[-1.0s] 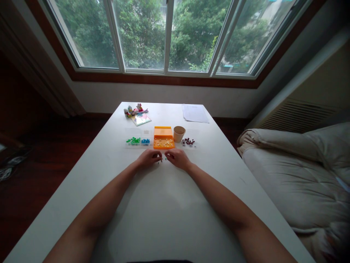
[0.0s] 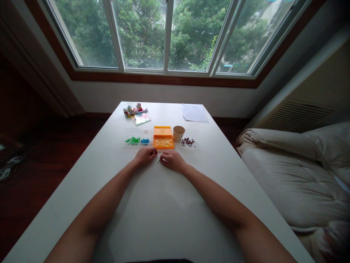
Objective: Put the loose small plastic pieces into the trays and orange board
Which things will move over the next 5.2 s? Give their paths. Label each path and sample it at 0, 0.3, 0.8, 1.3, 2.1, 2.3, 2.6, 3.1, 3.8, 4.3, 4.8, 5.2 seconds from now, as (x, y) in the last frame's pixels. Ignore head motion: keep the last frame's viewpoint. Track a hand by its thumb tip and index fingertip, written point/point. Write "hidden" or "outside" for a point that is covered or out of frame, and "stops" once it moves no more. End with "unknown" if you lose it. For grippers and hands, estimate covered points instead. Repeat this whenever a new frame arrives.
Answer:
small green plastic piece: (161, 158) (161, 158) (161, 158) (161, 158) (161, 158) (161, 158) (161, 158) hidden hidden hidden hidden (136, 139)
small dark brown plastic piece: (161, 161) (169, 153) (184, 140) hidden hidden hidden hidden hidden hidden hidden hidden hidden
left hand: (154, 155)/(156, 155) (155, 158)/(156, 159) (157, 163)/(158, 162) (159, 163)/(160, 162) (160, 151)/(161, 151) (157, 144)/(157, 143) (156, 141)/(156, 141) (162, 156)/(162, 156) (160, 158)/(162, 157) (159, 155)/(159, 155) (139, 137)/(139, 136) (140, 137)/(140, 136)
right hand: (161, 161)/(162, 161) (169, 152)/(169, 153) (185, 139)/(185, 142) (181, 142)/(181, 146) (177, 145)/(177, 147) (176, 146)/(176, 149) (174, 147)/(175, 150) (168, 156)/(169, 157) (167, 158)/(167, 157) (167, 158)/(166, 157) stops

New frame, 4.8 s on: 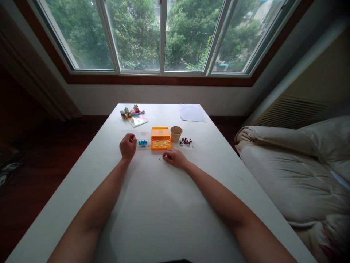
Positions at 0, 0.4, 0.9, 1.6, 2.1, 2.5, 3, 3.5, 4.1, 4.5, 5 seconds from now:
small green plastic piece: (160, 159) (160, 159) hidden hidden hidden (132, 139) hidden hidden hidden hidden hidden
small green plastic piece: (163, 159) (163, 159) (163, 159) (163, 159) (163, 159) (163, 159) (163, 159) (163, 158) (145, 147) (133, 139) hidden
left hand: (135, 139)/(136, 138) (136, 139)/(137, 138) (162, 162)/(167, 159) (160, 159)/(162, 161) (152, 148)/(154, 148) (133, 139)/(134, 136) (155, 150)/(157, 150) (163, 159)/(164, 160) (155, 150)/(156, 151) (134, 138)/(134, 138) (147, 147)/(150, 146)
right hand: (165, 158)/(164, 158) (166, 156)/(165, 157) (171, 147)/(171, 149) stops

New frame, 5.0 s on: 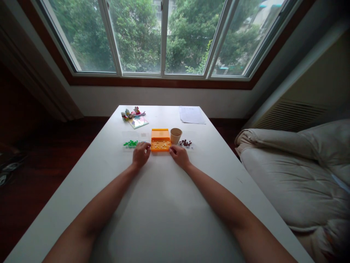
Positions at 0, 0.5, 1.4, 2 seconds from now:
left hand: (148, 149)/(150, 147) (155, 160)/(156, 161) (159, 175)/(160, 158) (160, 174)/(160, 158)
right hand: (171, 150)/(170, 152) (165, 161)/(166, 161) (162, 176)/(161, 159) (163, 174)/(162, 158)

